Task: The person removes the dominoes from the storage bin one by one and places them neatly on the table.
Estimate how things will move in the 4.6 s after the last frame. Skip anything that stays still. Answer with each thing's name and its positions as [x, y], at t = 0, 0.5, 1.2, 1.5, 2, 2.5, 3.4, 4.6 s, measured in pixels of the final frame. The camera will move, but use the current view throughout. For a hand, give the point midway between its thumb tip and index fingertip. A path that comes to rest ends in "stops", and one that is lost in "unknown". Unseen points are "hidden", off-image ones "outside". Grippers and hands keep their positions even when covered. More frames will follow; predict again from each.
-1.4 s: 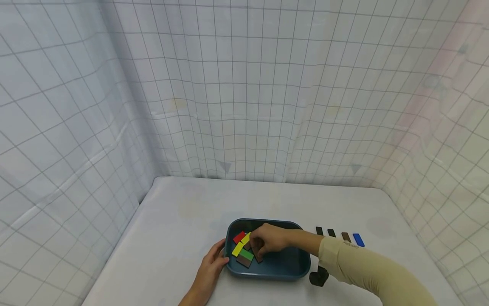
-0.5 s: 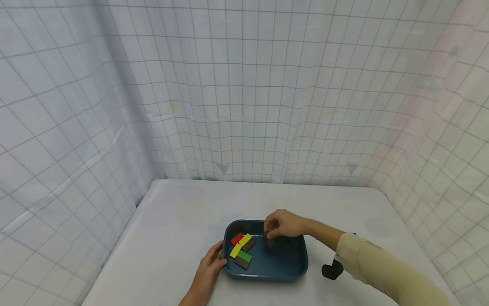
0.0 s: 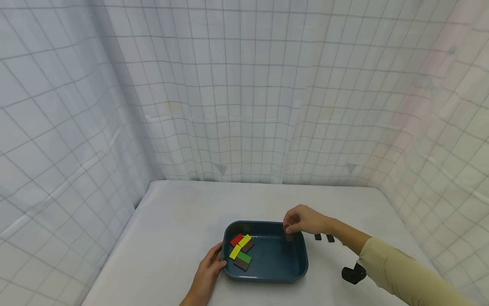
brown domino: [289, 235] [312, 237] [322, 255] stops
right hand: [277, 229] [303, 232] [313, 249] [311, 249] [312, 250] [311, 247] [281, 231] [241, 245]

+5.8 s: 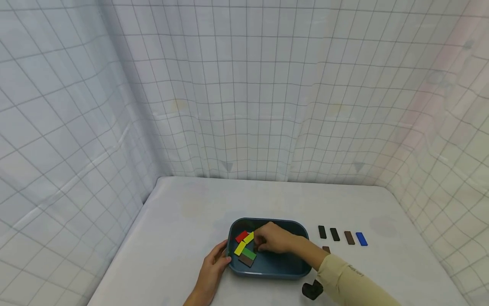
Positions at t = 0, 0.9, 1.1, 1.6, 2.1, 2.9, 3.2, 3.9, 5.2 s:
brown domino: [257, 244] [265, 238] [270, 234] [290, 228] [311, 235] [339, 255] stops
right hand: [250, 248] [257, 239] [261, 235] [277, 231] [299, 233] [328, 251] [328, 253] [328, 247] [265, 234]

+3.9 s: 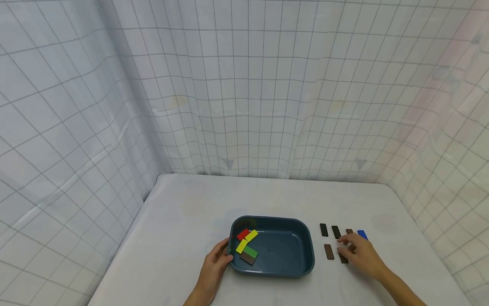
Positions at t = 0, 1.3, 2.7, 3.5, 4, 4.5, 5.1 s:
yellow domino: [251, 235] [251, 235] [251, 239] [256, 243] [262, 237] [271, 234] [282, 231]
right hand: [329, 245] [266, 233] [242, 240] [246, 244] [252, 239] [260, 233] [271, 229]

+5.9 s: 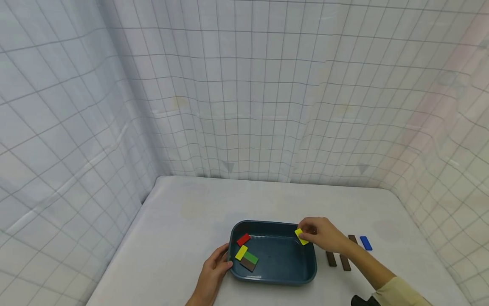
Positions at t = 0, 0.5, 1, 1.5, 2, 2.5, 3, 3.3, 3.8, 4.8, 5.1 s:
yellow domino: [302, 236] [320, 239] [340, 247] [352, 255] [360, 262] stops
right hand: [291, 233] [310, 235] [328, 243] [341, 251] [348, 258] [348, 259] [338, 246] [326, 237] [297, 231] [247, 235] [237, 241]

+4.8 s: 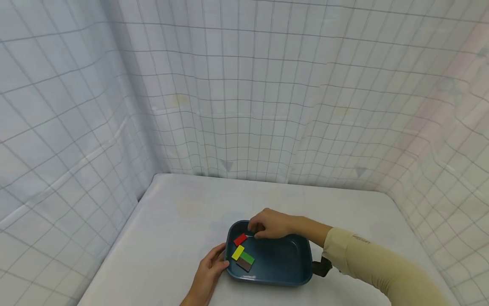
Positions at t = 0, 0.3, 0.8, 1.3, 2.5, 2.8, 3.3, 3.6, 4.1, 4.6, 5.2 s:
red domino: [240, 240] [240, 240] [239, 243] [238, 243] [248, 237] [256, 234] [279, 231] [290, 232] [309, 232] [329, 238] [344, 247]
right hand: [244, 235] [234, 240] [230, 244] [230, 244] [240, 236] [249, 233] [271, 231] [283, 232] [301, 230] [320, 236] [334, 244]

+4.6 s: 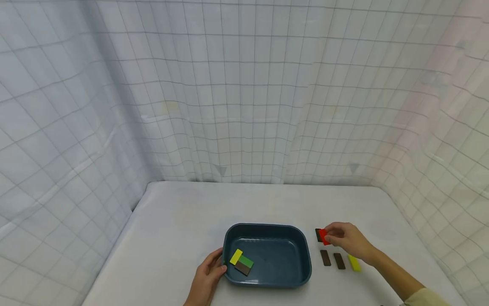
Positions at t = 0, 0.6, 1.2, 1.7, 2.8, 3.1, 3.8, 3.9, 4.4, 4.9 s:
red domino: [325, 236] [340, 244] [352, 249] [362, 258] [369, 264] stops
right hand: [316, 235] [330, 241] [342, 247] [352, 255] [360, 260] [359, 257] [345, 241] [342, 238] [323, 228] [303, 224]

